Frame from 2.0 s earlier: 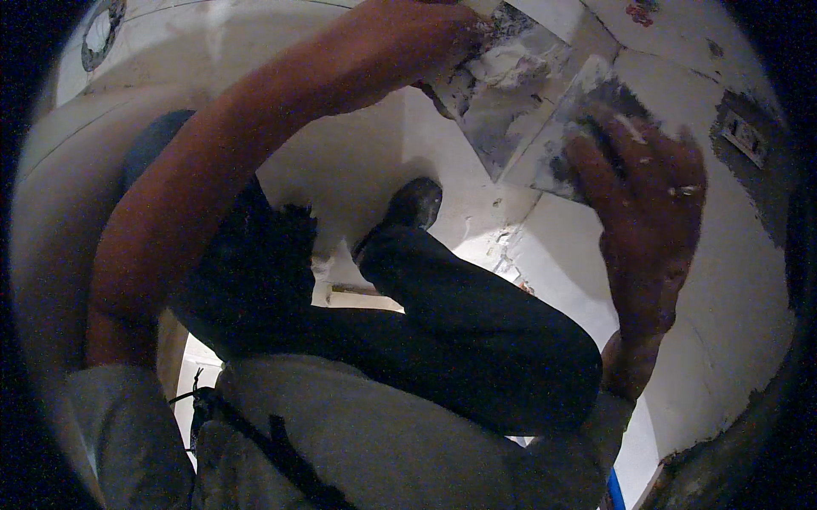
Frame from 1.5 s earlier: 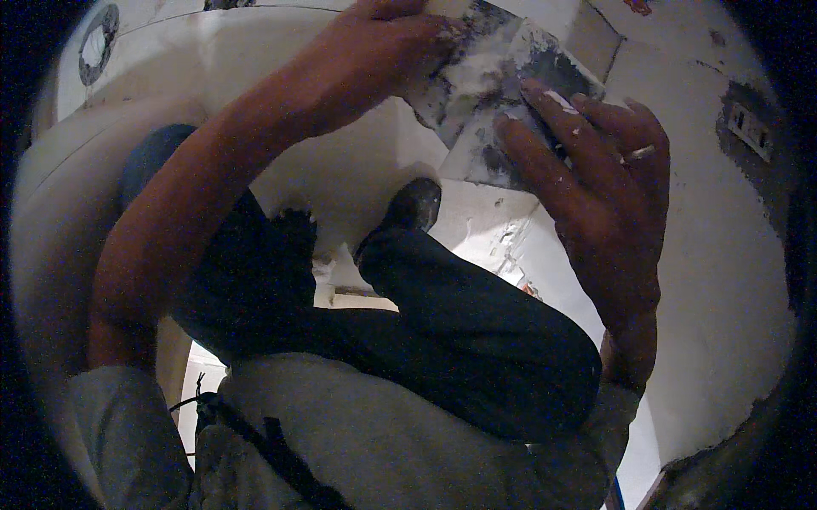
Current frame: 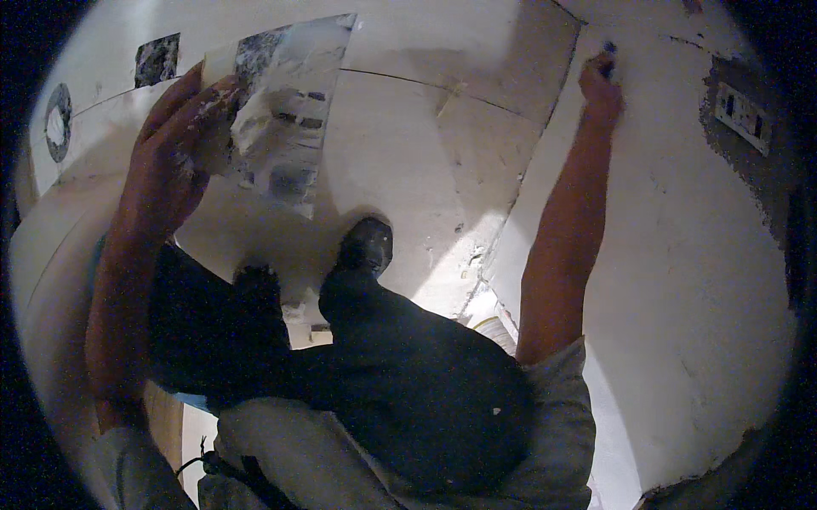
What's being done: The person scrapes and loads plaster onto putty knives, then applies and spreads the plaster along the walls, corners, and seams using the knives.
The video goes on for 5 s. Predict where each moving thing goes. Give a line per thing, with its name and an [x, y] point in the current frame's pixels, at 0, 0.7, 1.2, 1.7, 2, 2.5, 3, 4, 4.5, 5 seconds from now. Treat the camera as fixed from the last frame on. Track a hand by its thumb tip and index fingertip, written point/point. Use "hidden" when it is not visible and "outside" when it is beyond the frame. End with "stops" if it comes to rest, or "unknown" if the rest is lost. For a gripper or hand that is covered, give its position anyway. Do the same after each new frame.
wide metal putty knife with a mound of plaster: [278, 112] [306, 113] [333, 113] [340, 126] [339, 119] [345, 134] [342, 121] [331, 107] [338, 112] [352, 121]
metal putty knife with dark stained blade: [609, 57] [579, 58] [659, 85] [579, 85] [662, 143] [580, 125] [584, 105] [605, 73] [610, 53] [577, 75]
left hand: [208, 152]/[221, 87] [226, 149]/[246, 81] [236, 125]/[262, 67] [248, 140]/[275, 82] [254, 121]/[275, 61] [265, 125]/[293, 75] [256, 119]/[283, 69] [233, 122]/[258, 68] [243, 129]/[272, 78] [257, 127]/[293, 81]
right hand: [619, 76]/[616, 61] [571, 50]/[574, 67] [649, 101]/[651, 80] [594, 94]/[590, 82] [655, 153]/[659, 132] [585, 135]/[587, 122] [579, 106]/[572, 101] [606, 72]/[606, 65] [619, 65]/[609, 47] [591, 96]/[589, 76]

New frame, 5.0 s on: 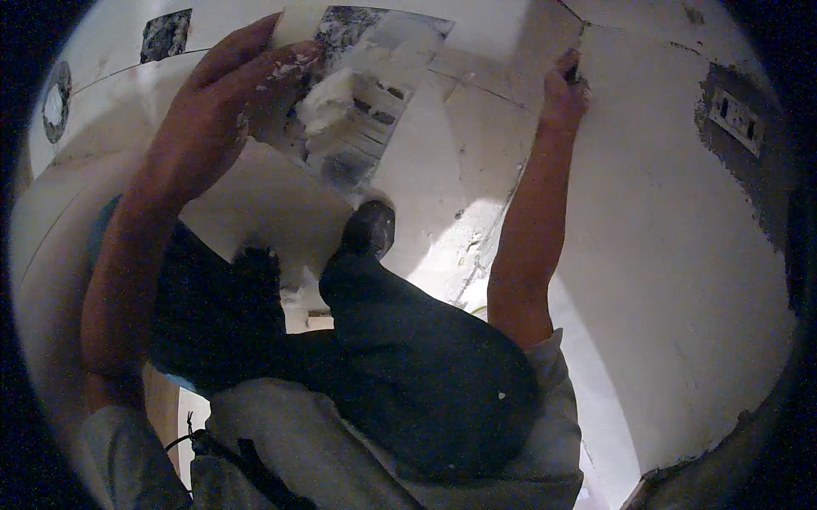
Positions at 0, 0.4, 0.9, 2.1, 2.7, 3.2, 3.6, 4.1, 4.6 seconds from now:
wide metal putty knife with a mound of plaster: [351, 94] [343, 92] [358, 102] [339, 91] [345, 106] [365, 96] [275, 93] [298, 75] [319, 97]
metal putty knife with dark stained blade: [574, 66] [647, 106] [576, 112] [649, 133] [599, 125] [535, 121] [372, 134] [464, 75] [577, 60]
left hand: [261, 98]/[297, 55] [258, 78]/[266, 27] [266, 66]/[271, 38] [250, 88]/[271, 44] [264, 86]/[280, 47] [301, 76]/[311, 46] [229, 79]/[257, 62] [217, 125]/[205, 74] [215, 122]/[233, 66]
right hand: [588, 87]/[586, 68] [644, 125]/[645, 102] [583, 125]/[580, 101] [649, 146]/[654, 124] [604, 139]/[599, 117] [526, 171]/[533, 157] [382, 177]/[365, 112] [470, 115]/[480, 82] [590, 72]/[583, 56]

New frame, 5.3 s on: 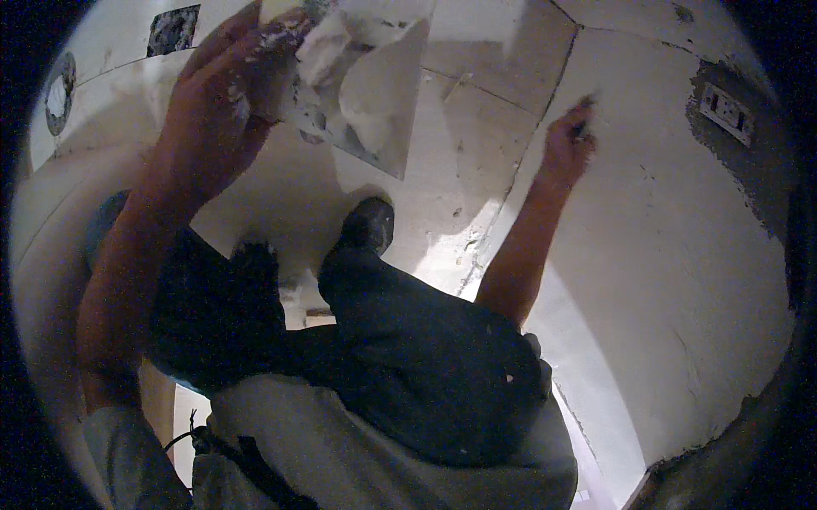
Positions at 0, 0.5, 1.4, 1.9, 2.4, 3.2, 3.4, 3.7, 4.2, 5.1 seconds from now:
wide metal putty knife with a mound of plaster: [355, 74] [356, 76] [362, 73] [350, 83] [343, 79] [384, 82] [377, 77] [396, 83] [427, 90] [416, 122]
metal putty knife with dark stained blade: [585, 117] [609, 132] [634, 54] [603, 24] [584, 76] [608, 57] [623, 36] [626, 55] [539, 218] [433, 237]
left hand: [238, 90]/[257, 38] [238, 84]/[276, 41] [249, 76]/[281, 21] [263, 121]/[276, 48] [234, 89]/[264, 38] [250, 85]/[295, 31] [255, 88]/[288, 34] [306, 61]/[314, 17] [360, 58]/outside [372, 89]/[397, 86]
right hand: [593, 129]/[593, 109] [612, 155]/[611, 129] [622, 64]/[626, 51] [576, 31]/[582, 27] [559, 87]/[563, 80] [584, 69]/[587, 63] [605, 46]/[608, 40] [605, 67]/[608, 59] [523, 227]/[528, 213] [479, 254]/[448, 234]

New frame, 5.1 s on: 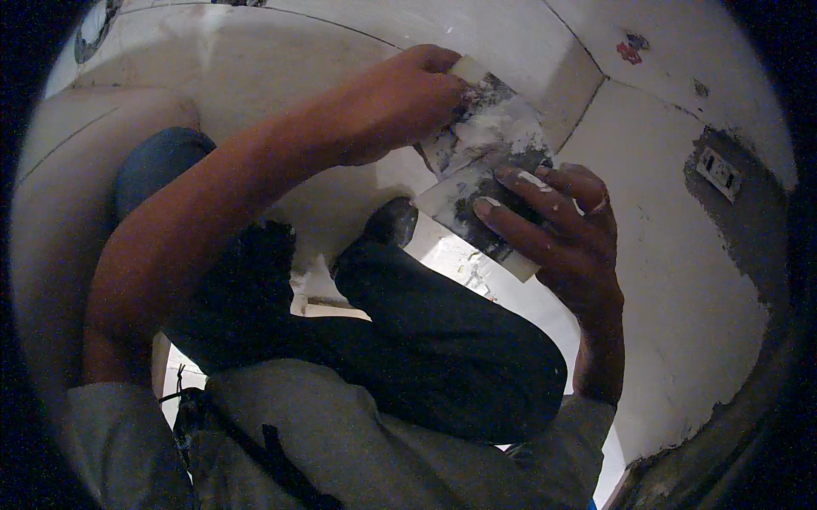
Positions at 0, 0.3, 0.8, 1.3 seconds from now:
wide metal putty knife with a mound of plaster: [483, 125] [460, 78] [446, 90] [436, 99]
metal putty knife with dark stained blade: [483, 214] [567, 208] [634, 125] [660, 89]
left hand: [460, 92]/[469, 95] [421, 62]/[433, 49] [415, 50]/[417, 36] [379, 77]/[410, 52]
right hand: [514, 235]/[498, 211] [554, 220]/[553, 196] [629, 137]/[632, 124] [649, 98]/[652, 95]

